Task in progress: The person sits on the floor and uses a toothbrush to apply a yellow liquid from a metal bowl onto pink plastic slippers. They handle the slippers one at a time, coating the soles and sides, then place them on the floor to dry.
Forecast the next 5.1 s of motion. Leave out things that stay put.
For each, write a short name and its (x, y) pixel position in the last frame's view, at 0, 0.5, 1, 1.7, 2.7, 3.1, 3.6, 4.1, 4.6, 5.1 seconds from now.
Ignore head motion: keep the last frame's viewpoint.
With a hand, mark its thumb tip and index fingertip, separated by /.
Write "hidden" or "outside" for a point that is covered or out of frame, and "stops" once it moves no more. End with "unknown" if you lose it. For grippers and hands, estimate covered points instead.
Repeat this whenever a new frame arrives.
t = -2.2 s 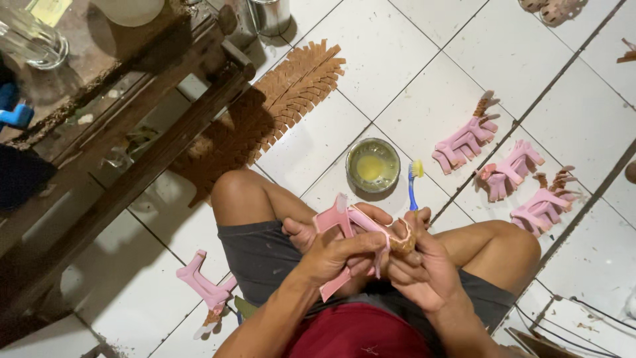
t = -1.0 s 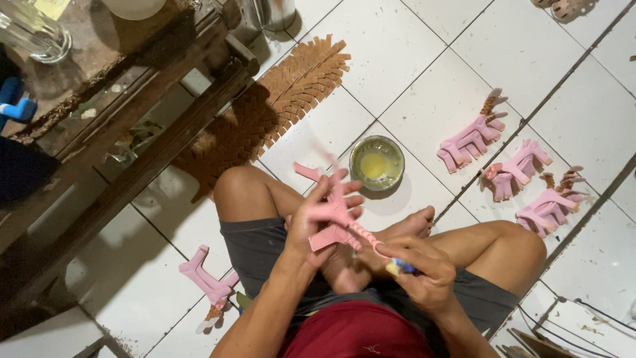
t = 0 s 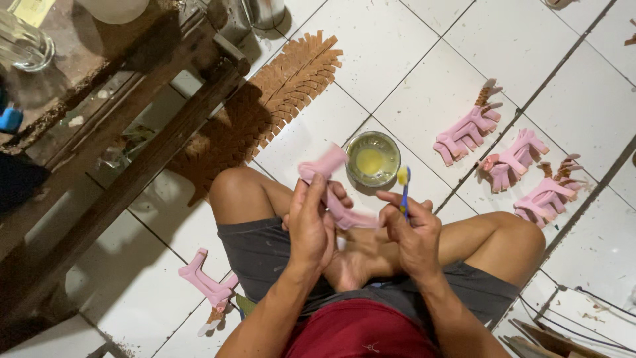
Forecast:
blue toothbrush: (405, 195) (392, 190) (375, 167) (422, 197) (426, 187) (405, 199) (406, 177) (415, 185) (416, 230) (410, 212)
pink slipper uppers with brown braided straps: (332, 202) (346, 221) (304, 200) (348, 234) (344, 226) (350, 223) (351, 226) (345, 226) (339, 211) (339, 208)
left hand: (321, 181)/(329, 170) (345, 193)/(354, 199) (298, 188)/(309, 176) (358, 204)/(365, 180) (350, 192)/(355, 167) (353, 193)/(353, 166) (354, 194)/(356, 168) (356, 190)/(358, 166) (344, 178)/(344, 153) (366, 232)/(372, 227)
right hand: (385, 209)/(383, 194) (378, 204)/(375, 205) (381, 175)/(379, 166) (434, 216)/(434, 200) (436, 207)/(435, 186) (419, 214)/(418, 195) (420, 202)/(420, 185) (423, 208)/(420, 186) (404, 247)/(400, 210) (384, 223)/(390, 200)

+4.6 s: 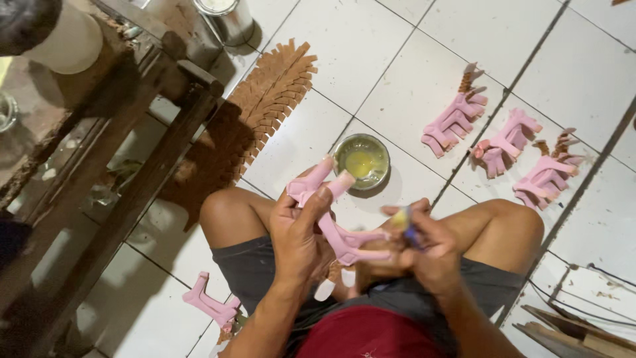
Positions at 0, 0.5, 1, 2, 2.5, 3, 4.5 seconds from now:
blue toothbrush: (408, 232) (402, 213) (399, 203) (415, 189) (436, 196) (414, 196) (391, 201)
pink slipper uppers with brown braided straps: (327, 224) (330, 217) (326, 209) (345, 196) (355, 201) (345, 196) (319, 204)
left hand: (326, 190)/(326, 163) (360, 238)/(367, 231) (347, 220)/(357, 209) (350, 209)/(360, 195) (343, 203)/(355, 187) (350, 216)/(363, 197) (353, 224)/(364, 205)
right hand: (397, 251)/(391, 212) (377, 227)/(381, 203) (383, 221)/(383, 216) (398, 209)/(393, 206) (415, 213)/(410, 216) (396, 212)/(393, 213) (402, 221)/(394, 198)

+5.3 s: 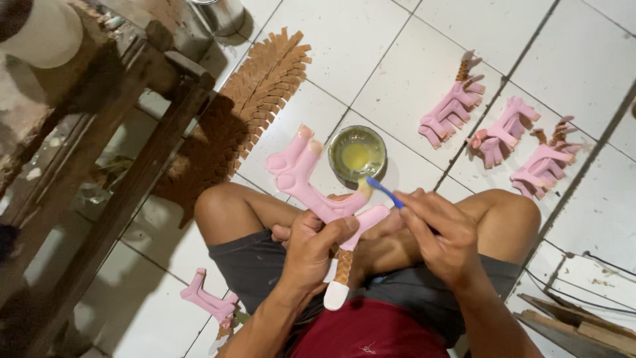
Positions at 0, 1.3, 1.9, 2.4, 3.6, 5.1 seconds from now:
blue toothbrush: (390, 196) (462, 159) (397, 199) (402, 175) (488, 175) (476, 173)
pink slipper uppers with brown braided straps: (312, 199) (260, 196) (295, 192) (302, 191) (392, 84) (410, 71)
left hand: (354, 220)/(363, 196) (307, 202)/(305, 177) (344, 203)/(335, 176) (349, 202)/(344, 177) (382, 99)/(376, 99) (382, 77)/(374, 52)
right hand: (408, 210)/(401, 191) (473, 178)/(474, 168) (409, 212)/(403, 195) (419, 196)/(415, 177) (489, 191)/(490, 183) (480, 188)/(478, 183)

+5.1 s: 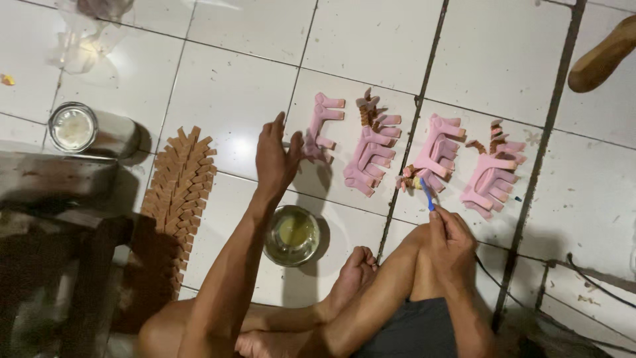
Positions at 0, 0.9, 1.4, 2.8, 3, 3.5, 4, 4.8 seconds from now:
blue toothbrush: (428, 198) (382, 175) (355, 185) (302, 319) (306, 328) (320, 316) (315, 278) (322, 269)
left hand: (299, 133)/(282, 111) outside outside (230, 286)/(244, 268) (205, 294)/(220, 279) (185, 310)/(215, 291) (192, 316)/(226, 288) (208, 310)/(228, 272)
right hand: (435, 215)/(434, 207) (392, 190)/(386, 181) (364, 199)/(359, 193) (290, 328)/(286, 316) (298, 335)/(295, 330) (311, 325)/(309, 313) (300, 296)/(304, 286) (315, 291)/(309, 280)

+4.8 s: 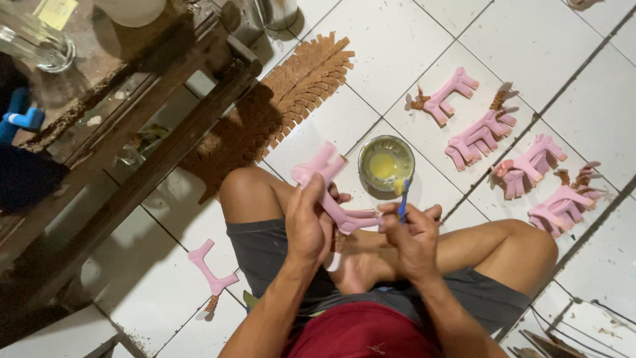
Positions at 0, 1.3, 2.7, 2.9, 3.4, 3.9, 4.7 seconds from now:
blue toothbrush: (403, 202) (388, 184) (422, 206) (406, 228) (388, 179) (403, 177) (411, 206)
pink slipper uppers with brown braided straps: (331, 204) (340, 246) (334, 223) (337, 220) (313, 206) (284, 201) (326, 197)
left hand: (313, 175)/(331, 160) (343, 215)/(357, 194) (327, 187)/(331, 163) (328, 184)/(328, 162) (348, 231)/(354, 222) (316, 211)/(324, 194) (362, 224)/(367, 206)
right hand: (388, 216)/(383, 207) (399, 206)/(397, 184) (406, 227)/(399, 205) (381, 241)/(388, 221) (391, 199)/(392, 188) (411, 188)/(411, 181) (423, 220)/(418, 201)

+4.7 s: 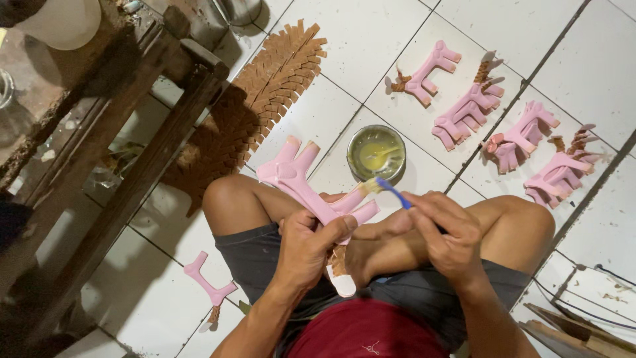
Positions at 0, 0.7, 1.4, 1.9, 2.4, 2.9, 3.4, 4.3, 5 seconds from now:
blue toothbrush: (399, 197) (400, 214) (405, 191) (528, 181) (501, 178) (484, 180) (481, 180) (494, 170) (496, 165)
pink slipper uppers with brown braided straps: (311, 198) (306, 202) (305, 200) (338, 161) (406, 90) (406, 86) (405, 88) (421, 77) (421, 77)
left hand: (351, 222)/(355, 202) (348, 214)/(348, 186) (347, 217)/(344, 189) (341, 181)/(344, 170) (385, 98)/(381, 97) (388, 87)/(380, 93) (392, 88)/(381, 90) (156, 191)/(136, 181) (198, 276)/(187, 278)
right hand: (413, 210)/(406, 192) (417, 227)/(410, 211) (429, 213)/(424, 195) (526, 200)/(529, 188) (501, 193)/(503, 185) (486, 195)/(488, 189) (483, 195)/(486, 188) (496, 188)/(495, 182) (499, 183)/(502, 175)

